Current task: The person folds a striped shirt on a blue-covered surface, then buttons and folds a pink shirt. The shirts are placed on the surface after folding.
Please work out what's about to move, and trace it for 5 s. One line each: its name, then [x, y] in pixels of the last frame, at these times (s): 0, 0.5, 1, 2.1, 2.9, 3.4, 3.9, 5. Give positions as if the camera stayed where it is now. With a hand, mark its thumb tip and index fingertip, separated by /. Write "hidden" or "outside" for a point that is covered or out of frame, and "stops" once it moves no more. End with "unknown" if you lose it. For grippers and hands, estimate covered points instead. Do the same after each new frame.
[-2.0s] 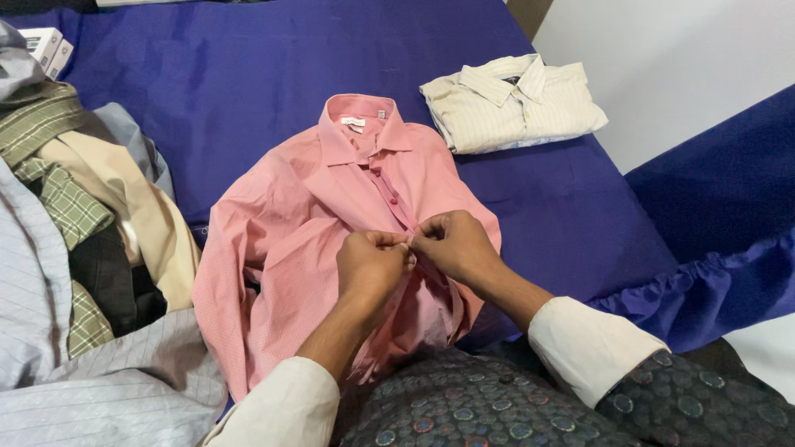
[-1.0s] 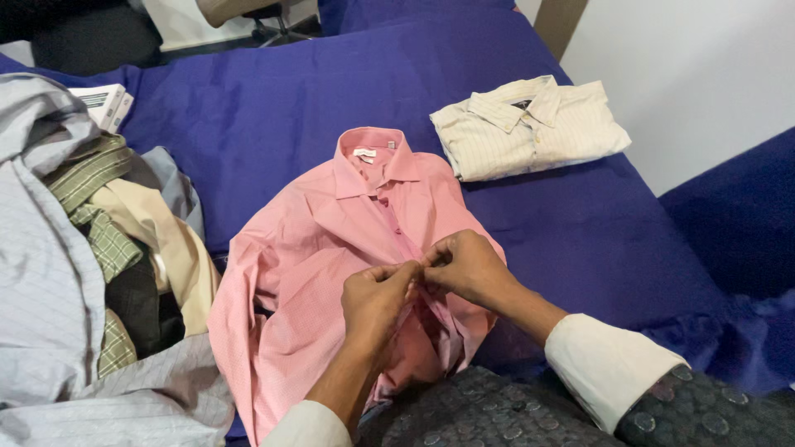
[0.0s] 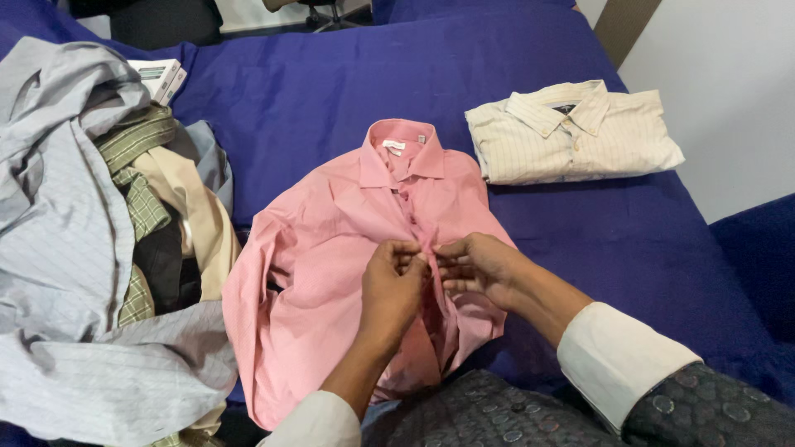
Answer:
pink button-up shirt: [370, 253] [379, 254] [374, 253] [366, 262] [368, 260] [368, 261] [366, 260] [389, 258]
left hand: [423, 256]/[418, 253] [422, 307]/[417, 306] [430, 318]/[425, 317] [433, 294]/[441, 309] [436, 298]/[437, 307] [435, 313]/[429, 323] [425, 297]/[432, 314] [437, 299]/[439, 313]
right hand: [441, 245]/[436, 254] [449, 246]/[450, 257] [440, 324]/[452, 299] [451, 300]/[455, 297] [454, 323]/[463, 320] [460, 318]/[459, 325] [461, 292]/[449, 304] [497, 296]/[489, 291]

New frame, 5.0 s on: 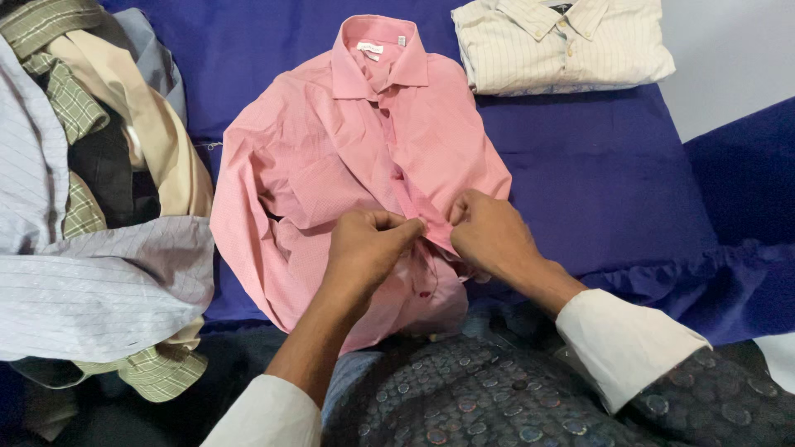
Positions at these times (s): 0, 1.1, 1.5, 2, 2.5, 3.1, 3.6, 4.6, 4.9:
left hand: [414, 224]/[414, 239] [425, 214]/[425, 211] [445, 209]/[446, 207] [435, 210]/[432, 210] [436, 206]/[433, 210] [437, 205]/[434, 205] [432, 205]/[434, 208] [436, 194]/[429, 190] [445, 232]/[430, 219]
right hand: [472, 226]/[462, 221] [460, 217]/[459, 218] [455, 209]/[452, 224] [458, 211]/[456, 218] [452, 208]/[447, 218] [456, 201]/[448, 215] [444, 211]/[444, 212] [454, 203]/[448, 208] [466, 181]/[465, 182]

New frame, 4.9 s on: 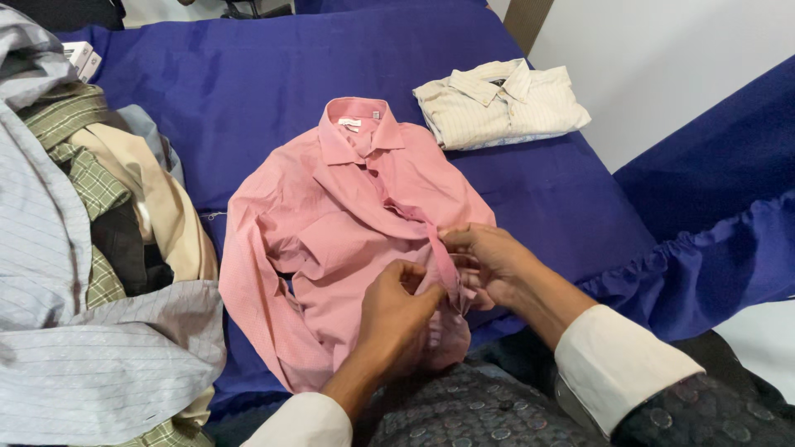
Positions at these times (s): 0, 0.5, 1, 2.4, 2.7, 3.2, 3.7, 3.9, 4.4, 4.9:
pink button-up shirt: [363, 243] [370, 243] [367, 245] [345, 250] [351, 247] [384, 241] [382, 249] [383, 249] [378, 258] [366, 261]
left hand: [435, 284]/[420, 274] [377, 218]/[379, 244] [334, 220]/[311, 189] [452, 249]/[460, 258] [446, 304]/[446, 297] [382, 236]/[367, 231] [377, 232]/[369, 232] [380, 236]/[372, 233] [375, 240]/[371, 240] [336, 243]/[346, 253]
right hand: [446, 236]/[445, 237] [439, 264]/[453, 243] [460, 241]/[462, 250] [425, 182]/[421, 173] [429, 231]/[436, 237] [405, 263]/[434, 260] [415, 255]/[411, 261] [437, 235]/[430, 237] [446, 266]/[447, 263] [480, 285]/[499, 282]

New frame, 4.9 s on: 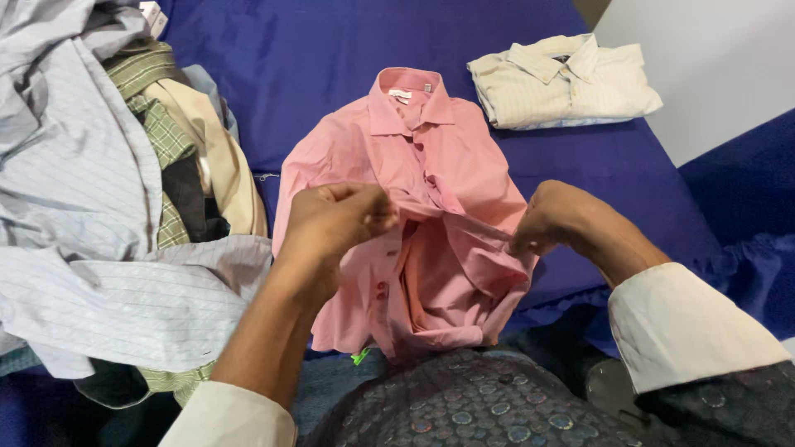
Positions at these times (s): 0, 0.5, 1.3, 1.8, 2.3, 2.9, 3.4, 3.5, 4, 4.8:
pink button-up shirt: [405, 216] [402, 197] [399, 201] [397, 194] [402, 195] [399, 197] [401, 197] [400, 197] [397, 201] [393, 203]
left hand: [380, 193]/[388, 203] [442, 192]/[439, 194] [432, 193]/[423, 192] [427, 197]/[422, 191] [426, 198]/[425, 194] [429, 187]/[428, 184] [430, 184]/[433, 193] [427, 186]/[430, 193] [426, 189]/[401, 173] [399, 208]/[395, 207]
right hand: [516, 249]/[536, 247] [452, 184]/[452, 199] [444, 200]/[456, 206] [437, 191]/[436, 202] [437, 190]/[434, 202] [445, 174]/[436, 192] [446, 190]/[446, 195] [450, 192]/[446, 199] [445, 185]/[447, 195] [469, 126]/[452, 130]

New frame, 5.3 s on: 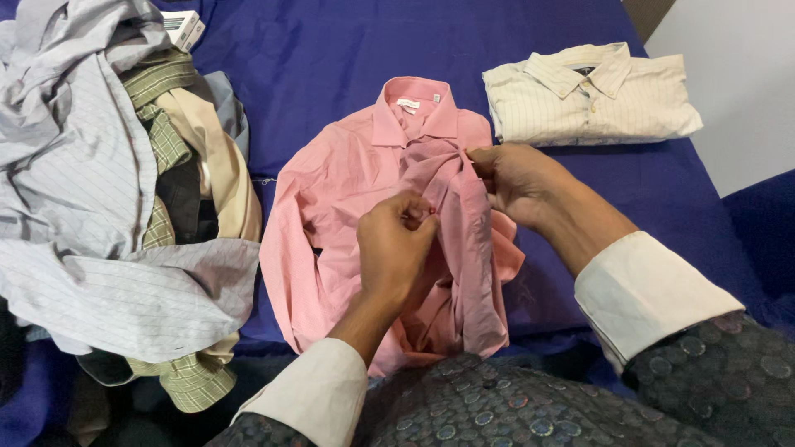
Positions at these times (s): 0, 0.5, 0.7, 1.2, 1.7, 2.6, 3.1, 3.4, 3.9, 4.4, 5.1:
left hand: [433, 215]/[427, 211] [418, 215]/[422, 212] [420, 215]/[429, 209] [473, 208]/[452, 210] [458, 208]/[453, 209] [439, 202]/[444, 209] [436, 206]/[436, 196] [433, 206]/[427, 205] [440, 202]/[442, 203] [440, 204]/[445, 202] [452, 210]/[449, 213]
right hand: [472, 152]/[456, 157] [475, 206]/[483, 216] [483, 218]/[490, 229] [467, 180]/[469, 199] [462, 195]/[462, 207] [449, 217]/[453, 196] [463, 211]/[457, 217] [468, 204]/[466, 203] [456, 205]/[451, 213] [457, 214]/[448, 221] [483, 194]/[475, 189]

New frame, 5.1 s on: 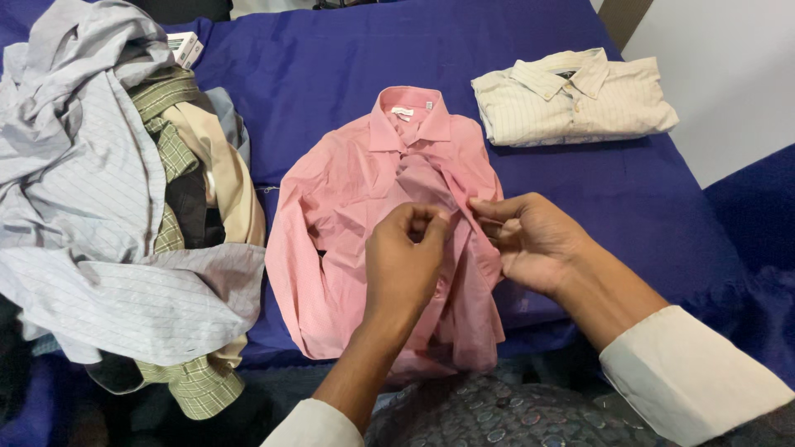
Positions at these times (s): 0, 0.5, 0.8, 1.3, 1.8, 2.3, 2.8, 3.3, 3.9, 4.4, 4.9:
pink button-up shirt: [393, 226] [395, 232] [393, 234] [400, 243] [412, 241] [407, 235] [407, 236] [409, 234] [410, 254] [395, 267] [439, 274]
left hand: [445, 221]/[443, 224] [464, 254]/[459, 237] [466, 231]/[460, 230] [396, 213]/[399, 215] [444, 228]/[451, 229] [449, 223]/[458, 232] [434, 235]/[445, 234] [433, 258]/[434, 287] [411, 314]/[394, 338] [334, 264]/[319, 260] [482, 307]/[487, 286]
right hand: [474, 203]/[466, 199] [482, 169]/[469, 176] [477, 172]/[463, 173] [486, 280]/[481, 272] [501, 242]/[493, 228] [496, 233]/[494, 241] [502, 269]/[498, 251] [457, 274]/[440, 264] [487, 240]/[487, 242] [430, 252]/[422, 254] [429, 226]/[436, 233]

